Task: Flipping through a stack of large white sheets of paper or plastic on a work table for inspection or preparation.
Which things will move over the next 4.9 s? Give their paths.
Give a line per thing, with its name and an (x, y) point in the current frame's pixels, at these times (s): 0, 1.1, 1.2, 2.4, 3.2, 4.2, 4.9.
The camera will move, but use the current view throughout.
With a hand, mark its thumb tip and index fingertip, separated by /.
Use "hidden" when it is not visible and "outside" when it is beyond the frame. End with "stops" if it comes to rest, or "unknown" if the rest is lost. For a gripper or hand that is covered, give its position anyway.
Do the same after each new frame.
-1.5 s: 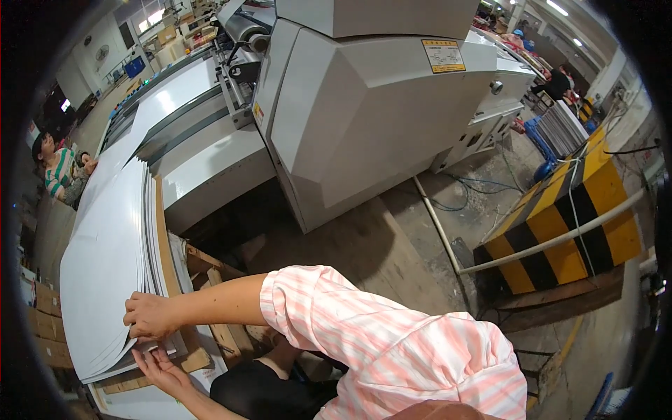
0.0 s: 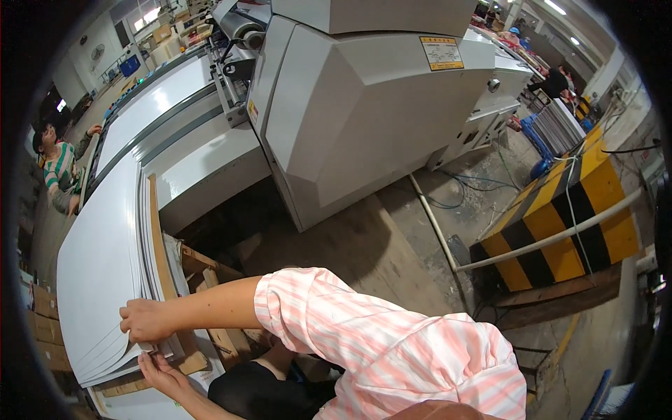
right hand: (145, 343)/(142, 337) (124, 345)/(128, 341) (131, 345)/(134, 340) (109, 327)/(114, 324) (142, 352)/(140, 342) (146, 348)/(143, 343) (141, 353)/(140, 340)

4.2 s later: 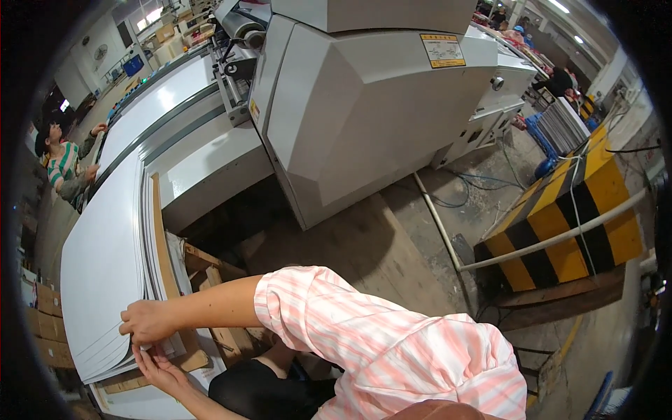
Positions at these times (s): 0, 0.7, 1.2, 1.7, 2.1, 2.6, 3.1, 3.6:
stack of large white sheets: (104, 271) (105, 275) (105, 274) (104, 268) (105, 273) (101, 276) (110, 256) (101, 303)
left hand: (142, 353)/(135, 345) (139, 354)/(137, 349) (140, 353)/(140, 347) (141, 355)/(145, 350) (149, 352)/(146, 345) (139, 356)/(140, 348) (154, 344)/(148, 337) (147, 348)/(141, 352)
right hand: (148, 346)/(145, 340) (143, 350)/(142, 337) (137, 341)/(135, 328) (108, 318)/(119, 320) (147, 345)/(147, 340) (147, 352)/(141, 345) (112, 307)/(117, 312) (158, 331)/(140, 338)

